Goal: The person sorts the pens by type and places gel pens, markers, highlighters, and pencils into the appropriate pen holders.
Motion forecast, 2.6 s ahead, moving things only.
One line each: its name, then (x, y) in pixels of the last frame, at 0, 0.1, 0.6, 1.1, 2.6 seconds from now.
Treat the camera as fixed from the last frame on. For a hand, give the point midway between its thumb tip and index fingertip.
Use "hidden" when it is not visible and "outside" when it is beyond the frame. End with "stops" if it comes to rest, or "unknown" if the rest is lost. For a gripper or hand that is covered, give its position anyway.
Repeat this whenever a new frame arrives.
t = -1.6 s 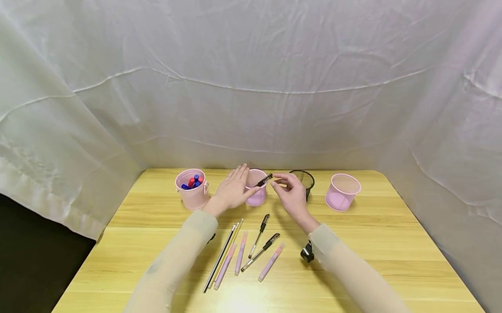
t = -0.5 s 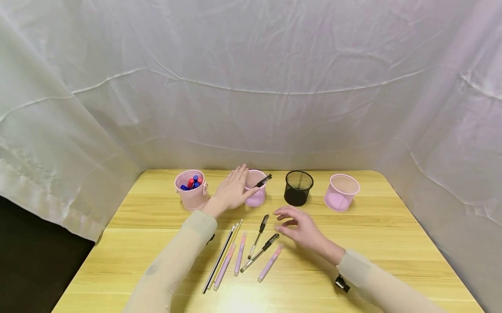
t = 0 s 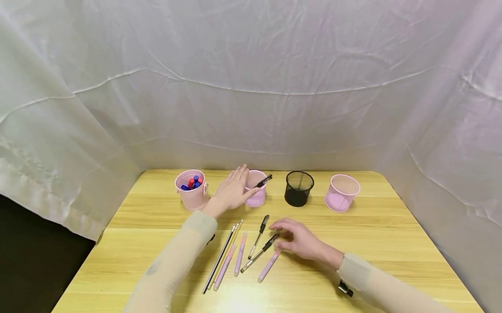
black gel pen: (260, 252) (260, 252) (260, 252) (260, 252) (273, 232)
right hand: (274, 237) (273, 238) (272, 239) (272, 242) (285, 220)

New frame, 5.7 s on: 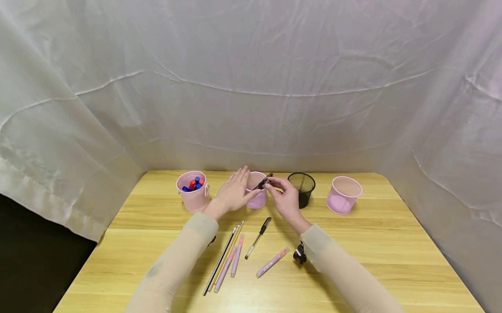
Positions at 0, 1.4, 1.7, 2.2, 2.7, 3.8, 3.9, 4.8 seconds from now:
black gel pen: (259, 237) (259, 237) (259, 237) (259, 237) (256, 238) (258, 242) (258, 242) (269, 228)
right hand: (269, 181) (271, 208) (267, 216) (264, 225) (264, 230) (268, 233) (269, 232) (279, 216)

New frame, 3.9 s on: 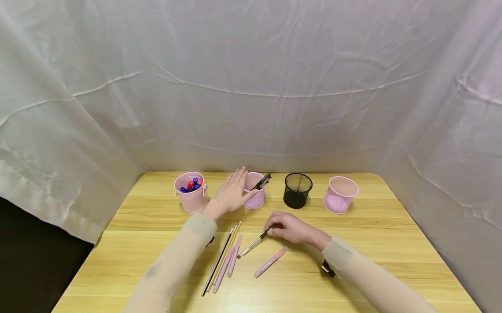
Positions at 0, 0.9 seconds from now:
black gel pen: (256, 242) (267, 227)
right hand: (267, 232) (277, 216)

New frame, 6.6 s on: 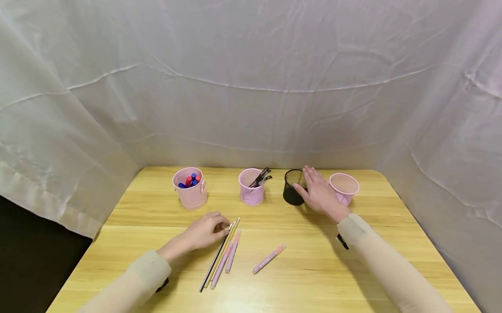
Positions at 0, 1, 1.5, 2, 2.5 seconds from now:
black pencil with white eraser: (217, 257) (204, 249) (201, 247) (208, 240) (234, 220)
left hand: (230, 229) (226, 230) (223, 231) (227, 221) (245, 199)

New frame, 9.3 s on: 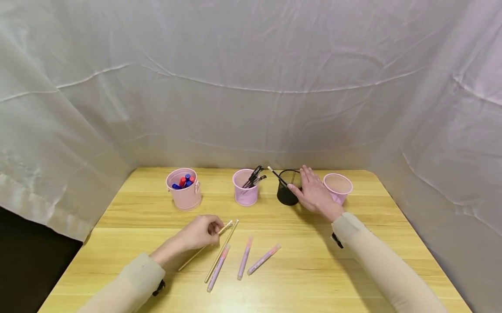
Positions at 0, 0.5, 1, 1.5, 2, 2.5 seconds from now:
yellow pencil with white eraser: (206, 246) (215, 232) (236, 211) (255, 187) (269, 166) (273, 171)
left hand: (221, 233) (228, 217) (242, 196) (255, 174) (262, 157) (267, 164)

